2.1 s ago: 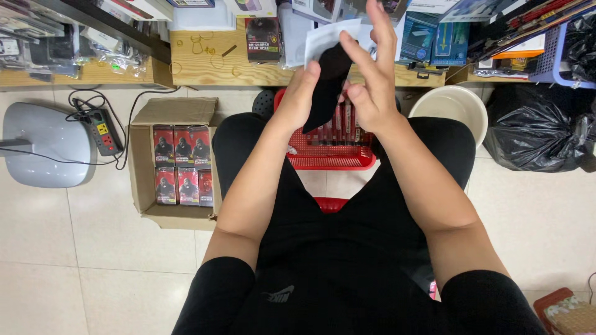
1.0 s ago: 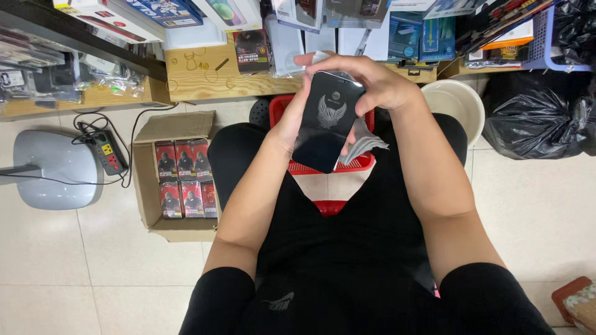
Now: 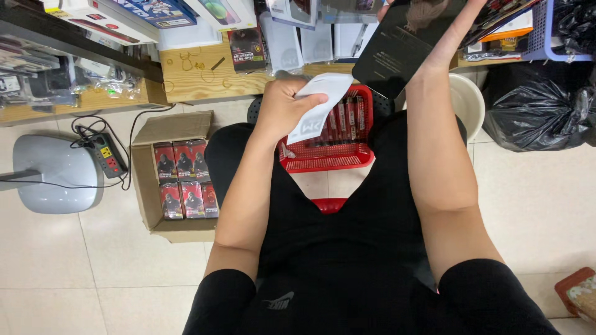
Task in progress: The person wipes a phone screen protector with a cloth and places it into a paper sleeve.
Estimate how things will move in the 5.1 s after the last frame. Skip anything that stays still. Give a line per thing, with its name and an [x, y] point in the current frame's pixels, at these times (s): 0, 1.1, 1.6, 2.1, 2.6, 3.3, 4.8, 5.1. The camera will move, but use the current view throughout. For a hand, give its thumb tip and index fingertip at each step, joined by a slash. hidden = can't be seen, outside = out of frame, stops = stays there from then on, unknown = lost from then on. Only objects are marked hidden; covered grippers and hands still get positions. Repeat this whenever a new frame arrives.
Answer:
black screen protector with eagle logo: [402, 42] [385, 54] [380, 45] [370, 44] [349, 41] hidden hidden hidden
white paper sleeve: [319, 105] [331, 132] [342, 120] [340, 114] [336, 104] [312, 89] [301, 47] [303, 52]
left hand: [325, 98]/[317, 104] [340, 132]/[324, 131] [333, 89]/[348, 87] [327, 81]/[330, 87] [313, 74]/[318, 76] [287, 63]/[292, 68] [272, 56]/[263, 60] [287, 60]/[272, 57]
right hand: outside [453, 24]/[407, 15] [438, 2]/outside outside/[355, 10] [389, 17]/[328, 14] [313, 66]/[306, 46] [337, 32]/[344, 36] [319, 50]/[341, 37]

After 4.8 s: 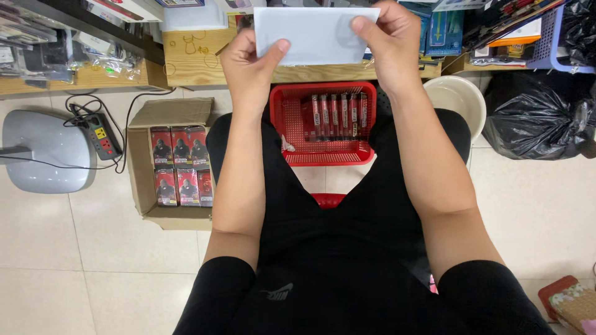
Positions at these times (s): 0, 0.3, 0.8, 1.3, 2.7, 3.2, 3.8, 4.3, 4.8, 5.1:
white paper sleeve: [317, 35] [317, 41] [322, 40] [317, 37] [323, 42] [318, 45] [317, 41] [288, 37] [297, 40] [315, 64]
folded gray cloth: hidden [263, 30] [267, 34] hidden [315, 66] [290, 87] [286, 82] [288, 87] [239, 77] [212, 71]
left hand: [286, 42]/[277, 45] [300, 48]/[285, 43] [306, 47]/[292, 42] [283, 39]/[287, 42] [312, 52]/[296, 50] [290, 52]/[288, 31] [278, 43]/[280, 29] [279, 37]/[290, 27] [279, 42]/[292, 43] [236, 39]/[242, 32]
right hand: [354, 23]/[360, 27] [335, 39]/[358, 28] [326, 44]/[367, 24] [347, 33]/[358, 18] [320, 52]/[354, 34] [349, 45]/[354, 24] [353, 41]/[354, 20] [307, 66]/[295, 69] [319, 59]/[318, 67] [332, 75]/[327, 79]

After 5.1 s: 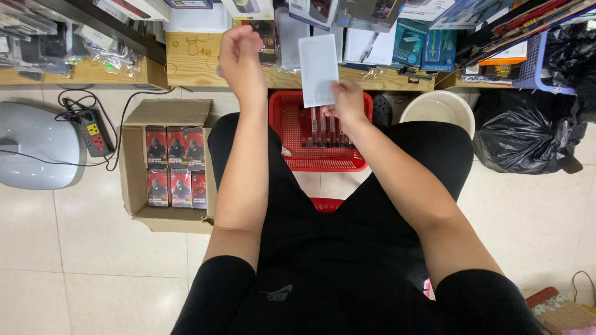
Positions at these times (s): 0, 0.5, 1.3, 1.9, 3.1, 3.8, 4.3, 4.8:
white paper sleeve: [319, 71] [328, 47] [332, 40] stops
folded gray cloth: [222, 71] [265, 62] [303, 62] [390, 15] [414, 26] [405, 65] [417, 48] [439, 31]
white paper sleeve: [290, 41] [290, 41] [290, 41] [295, 37] [349, 22] [299, 26] [313, 24] [318, 40]
left hand: [248, 41]/[254, 35] [248, 45]/[261, 43] [282, 37]/[293, 51] [299, 62]/[301, 69] [333, 70]/[329, 62] [296, 25]/[300, 12] [302, 19]/outside [282, 16]/[346, 19]
right hand: [336, 82]/[330, 86] [338, 55]/[343, 54] [323, 46]/[309, 67] [403, 12]/[396, 11] [374, 25]/[371, 21] [397, 61]/[407, 68] [403, 54]/[406, 58] [356, 89]/[339, 40]

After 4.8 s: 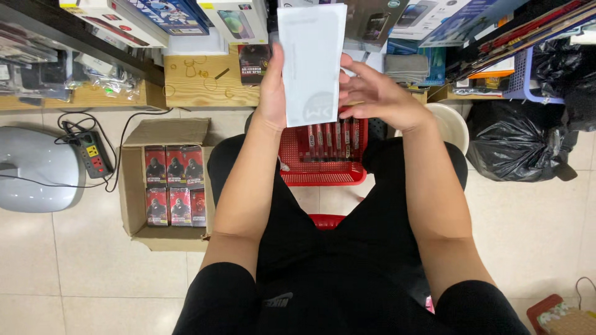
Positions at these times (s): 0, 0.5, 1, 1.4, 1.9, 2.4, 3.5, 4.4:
white paper sleeve: [311, 65] [307, 61] [310, 66] [351, 103] [363, 116] [370, 130] [322, 76] [305, 66]
black screen protector with eagle logo: hidden hidden hidden [372, 51] [396, 60] [439, 54] [346, 93] [335, 85]
left hand: [276, 46]/[337, 46] [272, 53]/[338, 51] [277, 56]/[342, 60] [330, 81]/[374, 91] [350, 93]/[386, 112] [365, 117]/[392, 129] [322, 78]/[368, 83] [309, 70]/[345, 65]
right hand: [349, 111]/[332, 64] [315, 108]/[309, 94] [326, 110]/[318, 87] [409, 48]/[380, 41] [419, 41]/[409, 38] [501, 13]/[447, 20] [433, 39]/[373, 28] [353, 103]/[347, 45]

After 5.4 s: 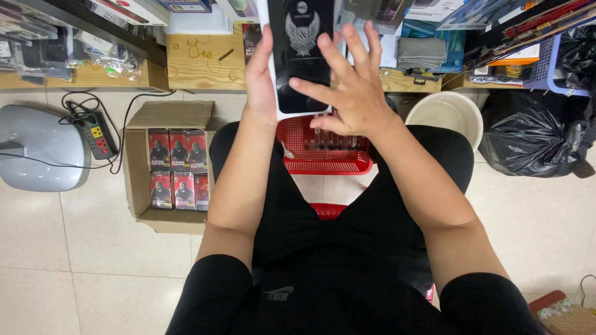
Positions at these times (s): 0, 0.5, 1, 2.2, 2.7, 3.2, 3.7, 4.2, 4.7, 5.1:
white paper sleeve: [272, 63] [317, 39] [288, 53] [308, 31] [301, 30] [263, 72] [269, 75] [247, 72] [255, 83] [275, 24]
black screen protector with eagle logo: [302, 54] [339, 73] [316, 56] [333, 67] [327, 62] [285, 42] [289, 48] [262, 39] [272, 43] [310, 52]
left hand: [270, 27]/[321, 24] [316, 52]/[352, 58] [285, 30]/[318, 21] [307, 47]/[329, 37] [302, 42]/[341, 37] [244, 16]/[306, 11] [253, 21]/[305, 10] [217, 14]/[273, 6] [227, 15]/[290, 5] [277, 33]/[320, 27]
right hand: [314, 130]/[291, 80] [371, 73]/[365, 14] [321, 128]/[294, 77] [358, 67]/[361, 4] [332, 91]/[324, 32] [293, 136]/[273, 92] [301, 121]/[289, 69] [290, 137]/[270, 96] [332, 98]/[319, 48] [364, 68]/[355, 16]

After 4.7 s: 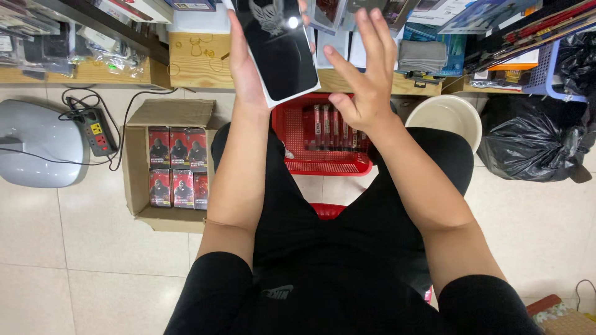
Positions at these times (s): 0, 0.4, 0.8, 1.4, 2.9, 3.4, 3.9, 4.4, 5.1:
white paper sleeve: [259, 82] [280, 24] [300, 26] [251, 6] [262, 65] [264, 71] [273, 15] [314, 39] [342, 64]
black screen protector with eagle logo: [277, 43] [314, 52] [332, 60] [293, 47] [257, 26] [261, 26] [300, 49] [329, 38] [365, 42]
left hand: [233, 14]/[296, 6] [282, 33]/[324, 27] [300, 41]/[331, 38] [258, 18]/[284, 7] [212, 14]/outside [216, 9]/outside [281, 13]/outside [355, 69]/[328, 6] [368, 97]/[357, 23]
right hand: [335, 98]/[323, 48] [368, 69]/[359, 17] [382, 63]/[370, 5] [346, 70]/[321, 38] [296, 121]/[280, 80] [321, 96]/[314, 51] [317, 112]/[300, 68] [357, 85]/[335, 40] [433, 48]/[379, 21]

